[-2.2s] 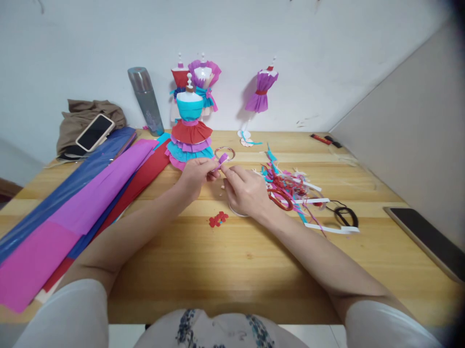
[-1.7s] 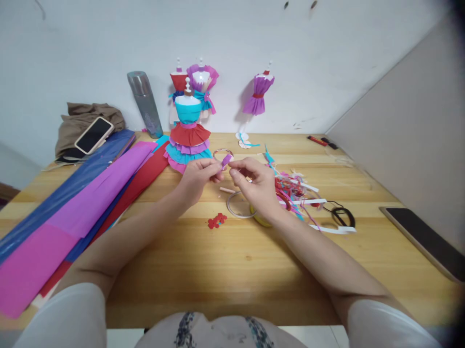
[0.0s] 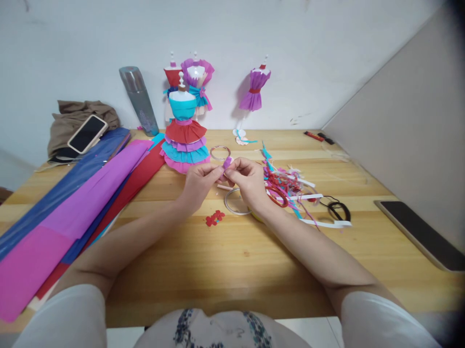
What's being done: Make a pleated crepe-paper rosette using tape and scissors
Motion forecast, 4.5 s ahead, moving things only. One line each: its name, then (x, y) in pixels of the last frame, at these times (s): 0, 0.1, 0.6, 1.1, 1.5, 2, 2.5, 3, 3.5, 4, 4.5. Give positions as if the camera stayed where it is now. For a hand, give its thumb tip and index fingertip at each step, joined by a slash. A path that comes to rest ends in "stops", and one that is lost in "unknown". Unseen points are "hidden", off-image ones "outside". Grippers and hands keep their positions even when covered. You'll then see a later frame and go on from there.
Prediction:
purple and pale pink crepe-paper rosette: (227, 163) (228, 165) (221, 169) (228, 168) (228, 168) (223, 172) (217, 181) (225, 170) (225, 170) (220, 173) (214, 164)
left hand: (225, 168)/(227, 179) (226, 168)/(227, 179) (220, 172)/(214, 184) (223, 152)/(220, 177) (222, 168)/(231, 163) (220, 169)/(217, 177) (220, 176)/(217, 180) (226, 158)/(221, 175) (221, 166)/(229, 168) (227, 176)/(219, 177) (223, 164)/(216, 169)
right hand: (224, 171)/(229, 174) (226, 171)/(230, 174) (228, 174)/(227, 182) (231, 174)/(233, 177) (230, 176)/(235, 177) (224, 175)/(229, 177) (226, 178)/(226, 187) (227, 172)/(230, 174) (228, 173)/(232, 175) (225, 175)/(227, 182) (228, 173)/(211, 168)

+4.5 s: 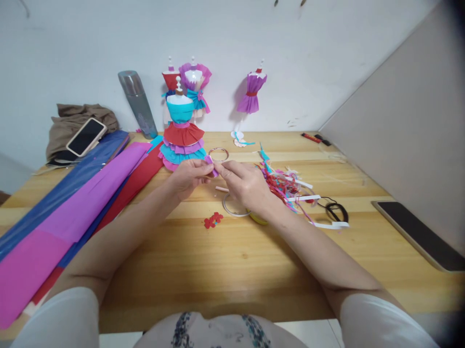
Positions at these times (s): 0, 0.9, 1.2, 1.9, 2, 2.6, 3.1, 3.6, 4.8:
purple and pale pink crepe-paper rosette: (212, 166) (215, 165) (217, 166) (217, 167) (218, 169) (220, 173) (219, 174) (218, 172) (219, 170)
left hand: (220, 166)/(214, 172) (221, 166)/(217, 167) (226, 171)/(220, 173) (211, 152)/(215, 161) (211, 152)/(215, 165) (228, 178)/(219, 182) (226, 175)/(220, 181) (223, 171)/(219, 178) (224, 171)/(218, 177)
right hand: (225, 175)/(209, 171) (218, 174)/(217, 167) (217, 174)/(218, 173) (223, 172)/(224, 175) (225, 172)/(224, 174) (224, 168)/(223, 168) (219, 170)/(229, 176) (213, 174)/(227, 180) (222, 171)/(227, 177)

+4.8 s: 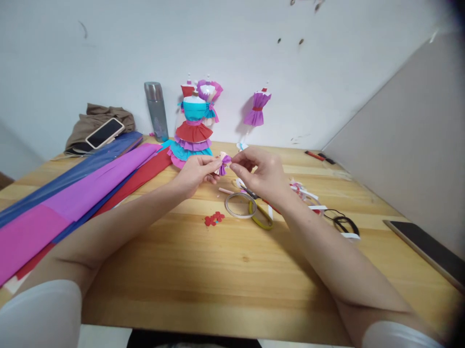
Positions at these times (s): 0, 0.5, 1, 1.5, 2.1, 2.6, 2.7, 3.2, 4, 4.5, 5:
purple and pale pink crepe-paper rosette: (225, 162) (225, 165) (223, 164) (224, 164) (223, 165) (222, 165) (222, 165) (226, 174) (225, 164) stops
left hand: (230, 162)/(223, 170) (235, 165)/(223, 174) (228, 162)/(222, 172) (230, 162)/(224, 170) (230, 165)/(224, 173) (228, 164)/(222, 169) (228, 165)/(221, 170) (225, 174)/(229, 179) (229, 161)/(224, 167) (231, 163)/(226, 168) (227, 162)/(225, 167)
right hand: (228, 163)/(232, 170) (228, 163)/(231, 167) (227, 167)/(229, 177) (222, 170)/(230, 165) (226, 167)/(229, 177) (223, 171)/(224, 179) (224, 172)/(224, 179) (224, 167)/(225, 169) (230, 156)/(232, 165) (218, 166)/(226, 162) (220, 165)/(224, 158)

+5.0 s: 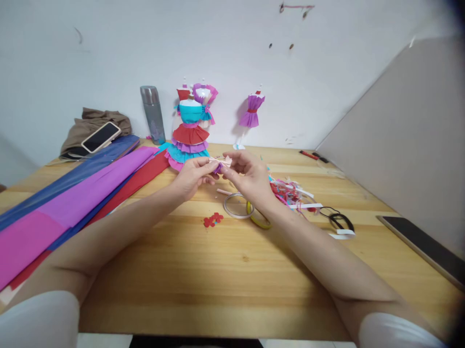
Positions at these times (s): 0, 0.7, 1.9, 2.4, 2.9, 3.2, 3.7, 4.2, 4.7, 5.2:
purple and pale pink crepe-paper rosette: (220, 165) (217, 160) (218, 165) (215, 164) (210, 190) (208, 196) (205, 196) (200, 203) stops
small pale pink paper strip: (225, 191) (225, 191) (225, 191) (225, 191) (225, 191) (225, 191) (225, 191) (225, 191) (224, 192) (245, 176)
left hand: (224, 163)/(222, 168) (221, 160)/(220, 164) (221, 164)/(217, 167) (220, 166)/(216, 169) (215, 192)/(209, 194) (212, 200)/(207, 201) (211, 195)/(207, 196) (205, 188)/(202, 191) (218, 181)/(208, 193) (213, 189)/(208, 196)
right hand: (217, 167)/(221, 159) (221, 165)/(224, 169) (219, 164)/(228, 169) (221, 162)/(228, 171) (217, 186)/(211, 179) (213, 195)/(204, 191) (211, 194)/(208, 194) (230, 181)/(222, 181) (227, 190)/(228, 192) (254, 173)/(247, 175)

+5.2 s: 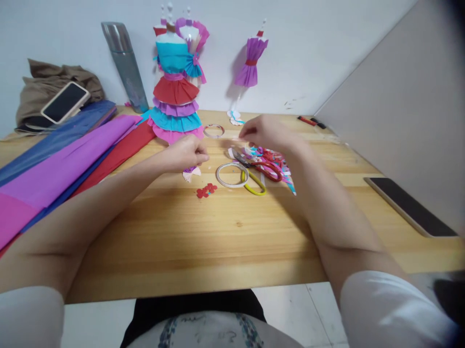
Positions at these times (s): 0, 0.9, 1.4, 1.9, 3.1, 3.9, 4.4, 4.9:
thin white tape roll: (232, 175) (232, 175) (233, 175) (236, 164) (253, 142) (225, 130) (221, 134) (218, 139)
left hand: (204, 159)/(199, 166) (214, 147)/(198, 157) (215, 147)/(200, 157) (211, 149)/(215, 155) (221, 152)/(226, 150) (223, 165)/(216, 172) (216, 144)/(220, 146) (216, 148)/(215, 153)
right hand: (249, 140)/(241, 143) (271, 129)/(270, 139) (245, 164)/(248, 168) (247, 175)/(254, 174) (270, 155)/(266, 150) (225, 147)/(235, 144) (220, 147)/(228, 150) (220, 152)/(228, 150)

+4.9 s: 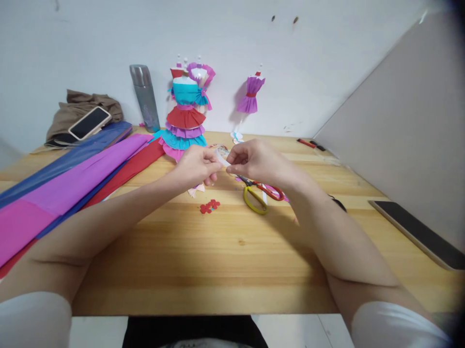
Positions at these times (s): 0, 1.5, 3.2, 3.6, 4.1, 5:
thin white tape roll: (222, 159) (232, 163) (228, 160) (228, 161) (233, 168) (242, 172)
scissors with red and yellow handles: (258, 191) (258, 191) (269, 181) (264, 191) (263, 197) (263, 196)
left hand: (221, 167)/(219, 171) (223, 163)/(223, 168) (221, 160)/(219, 164) (222, 162)/(221, 166) (228, 170)/(225, 174) (229, 173)/(226, 176)
right hand: (224, 171)/(231, 169) (255, 171)/(258, 172) (268, 165)/(258, 179) (254, 174)/(241, 186) (254, 184)/(235, 193) (259, 177)/(235, 190)

